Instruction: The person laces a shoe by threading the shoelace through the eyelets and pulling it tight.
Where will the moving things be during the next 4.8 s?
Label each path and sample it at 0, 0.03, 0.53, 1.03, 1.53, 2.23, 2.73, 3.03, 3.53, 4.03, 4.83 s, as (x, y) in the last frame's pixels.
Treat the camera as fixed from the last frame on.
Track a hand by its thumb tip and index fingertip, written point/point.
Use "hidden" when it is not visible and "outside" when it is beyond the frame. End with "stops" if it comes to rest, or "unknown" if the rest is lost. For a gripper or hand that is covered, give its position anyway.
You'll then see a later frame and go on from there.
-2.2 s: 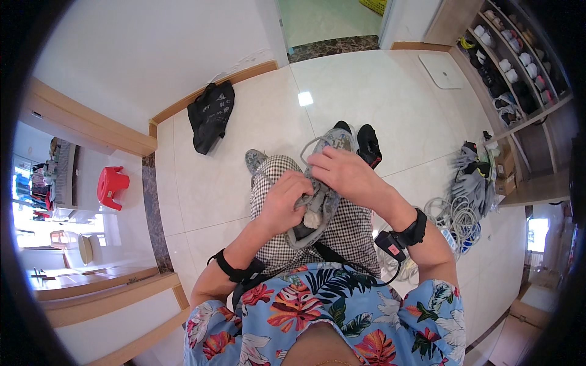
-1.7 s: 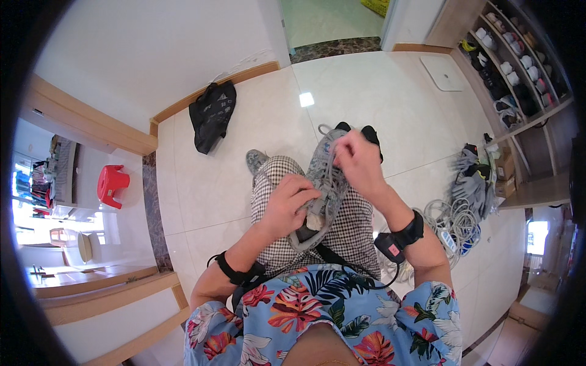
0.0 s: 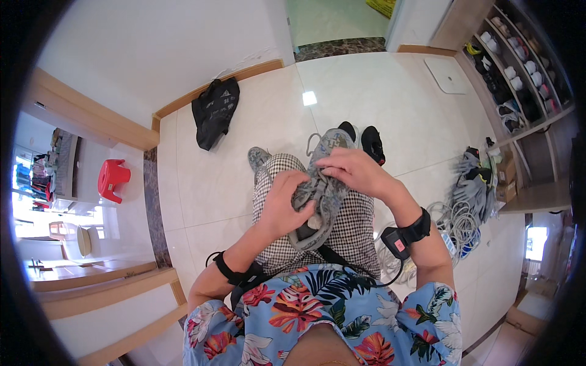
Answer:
gray camouflage sneaker: (323, 192) (323, 192) (322, 193) (321, 198) (320, 199) (320, 199) (320, 200) (322, 200) (322, 202) (320, 205) (317, 201)
gray shoelace: (322, 174) (322, 174) (318, 175) (325, 187) (323, 188) (322, 188) (325, 190) (328, 194) (326, 195) (322, 196) (317, 185)
left hand: (309, 200)/(308, 183) (307, 200)/(306, 183) (301, 199)/(304, 187) (305, 207)/(311, 198) (306, 209)/(311, 200) (306, 209)/(312, 201) (307, 209)/(310, 206) (306, 212)/(311, 210) (307, 218)/(311, 215) (307, 224)/(312, 213) (301, 202)/(303, 192)
right hand: (326, 171)/(319, 163) (326, 171)/(319, 164) (323, 171)/(316, 163) (332, 183)/(327, 178) (335, 183)/(325, 181) (333, 185)/(330, 183) (339, 188)/(331, 186) (339, 193)/(338, 191) (342, 197)/(339, 193) (339, 198)/(331, 193) (326, 188)/(315, 174)

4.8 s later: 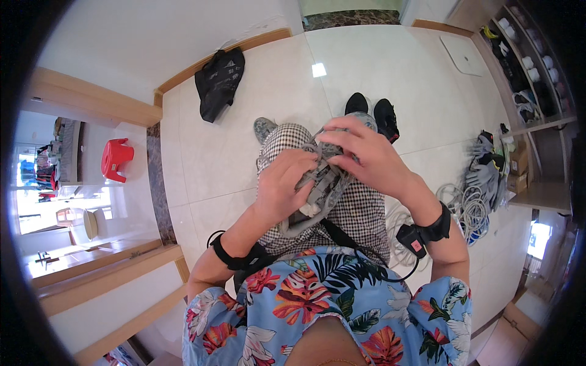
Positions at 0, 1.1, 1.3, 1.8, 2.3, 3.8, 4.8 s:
gray camouflage sneaker: (327, 178) (315, 176) (320, 172) (308, 135) (310, 136) (317, 180) (313, 183)
gray shoelace: (328, 159) (319, 156) (328, 159) (312, 122) (310, 117) (352, 169) (325, 196)
left hand: (308, 178)/(312, 167) (298, 163)/(301, 151) (300, 163)/(304, 151) (283, 130)/(285, 119) (290, 139)/(296, 123) (307, 203)/(307, 185) (308, 188)/(302, 158)
right hand: (337, 164)/(326, 147) (329, 179)/(325, 174) (343, 186)/(346, 182) (352, 182)/(353, 184) (312, 133)/(323, 130) (376, 137)/(364, 115) (330, 198)/(319, 189)

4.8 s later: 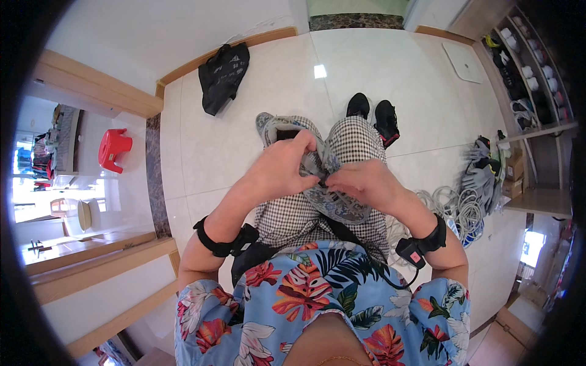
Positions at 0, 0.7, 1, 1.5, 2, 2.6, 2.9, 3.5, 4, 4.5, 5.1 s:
gray shoelace: (330, 187) (332, 182) (332, 182) (333, 181) (332, 180) (333, 179) (333, 178) (337, 172) (336, 169) stops
left hand: (313, 179)/(309, 149) (313, 171)/(309, 148) (313, 171)/(310, 149) (311, 169)/(314, 149) (312, 174)/(314, 150) (318, 166)/(313, 144) (318, 163)/(311, 143) (321, 165)/(314, 140) (319, 162)/(310, 139) (322, 157)/(311, 136) (323, 155)/(312, 135)
right hand: (335, 188)/(324, 179) (346, 176)/(344, 172) (346, 173)/(344, 168) (348, 173)/(344, 168) (341, 173)/(338, 170) (338, 171)/(340, 165) (336, 172)/(339, 167) (344, 162)/(342, 155) (338, 164)/(340, 157) (333, 173)/(336, 160) (336, 169)/(345, 160)

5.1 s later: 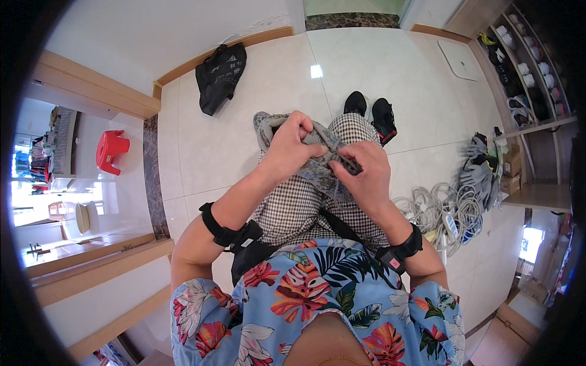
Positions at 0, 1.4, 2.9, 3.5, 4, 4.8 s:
gray camouflage sneaker: (319, 161) (321, 159) (319, 153) (332, 120) (332, 120) (333, 128)
gray shoelace: (339, 163) (336, 167) (330, 139) (339, 134) (340, 149) (334, 113)
left hand: (322, 151)/(311, 131) (322, 164)/(314, 134) (323, 135)/(314, 123) (317, 109)/(302, 105) (315, 110)/(302, 105) (318, 121)/(305, 115)
right hand: (336, 165)/(344, 155) (339, 164)/(341, 157) (338, 161)/(330, 150) (350, 175)/(343, 173) (354, 236)/(353, 239) (334, 116)/(340, 111)

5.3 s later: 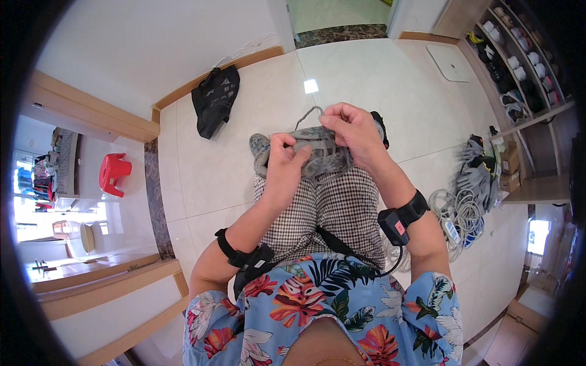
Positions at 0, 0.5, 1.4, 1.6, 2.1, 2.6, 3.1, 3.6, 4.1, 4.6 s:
gray shoelace: (321, 128) (330, 143) (332, 161) (333, 162) (332, 164) (334, 167) (333, 170) (332, 166) (338, 163) (335, 153)
left hand: (309, 148)/(294, 140) (307, 153)/(299, 133) (309, 178)/(304, 159) (308, 179)/(303, 160) (306, 177)/(300, 159) (305, 173)/(299, 154) (305, 169)/(299, 152) (306, 170)/(300, 153) (306, 160)/(300, 144) (304, 149)/(299, 135)
right hand: (322, 119)/(320, 119) (346, 125)/(336, 115) (338, 155)/(337, 150) (337, 159)/(336, 154) (340, 155)/(340, 151) (338, 165)/(339, 158) (343, 170)/(343, 164) (336, 151)/(335, 147) (349, 150)/(352, 145) (332, 205)/(332, 208)

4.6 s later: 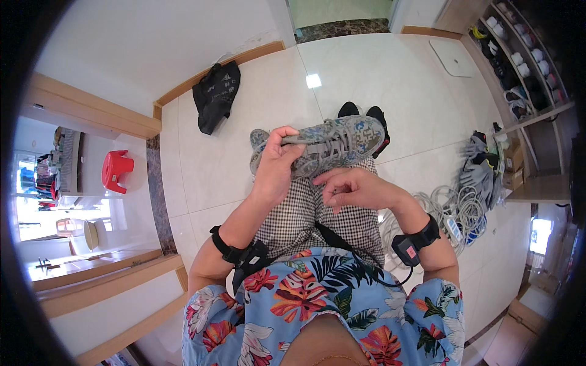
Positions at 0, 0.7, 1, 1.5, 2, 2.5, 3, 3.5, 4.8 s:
gray camouflage sneaker: (322, 146) (320, 145) (320, 142) (319, 140) (317, 139) (315, 139) (315, 139) (316, 141) (311, 149)
gray shoelace: (332, 148) (338, 150) (347, 138) (341, 141) (327, 137) (325, 136) (324, 134) (329, 139) (321, 145)
left hand: (301, 145)/(296, 130) (300, 139)/(296, 125) (309, 161)/(310, 136) (305, 166)/(303, 145) (305, 159)/(300, 147) (305, 159)/(300, 150) (306, 162)/(301, 154) (304, 168)/(304, 152) (307, 171)/(311, 159)
right hand: (329, 201)/(329, 204) (358, 176)/(355, 174) (367, 136)/(361, 138) (362, 159)/(360, 160) (331, 151)/(333, 148) (329, 154)/(331, 151) (320, 152)/(322, 149) (327, 161)/(328, 155) (315, 116)/(318, 117)

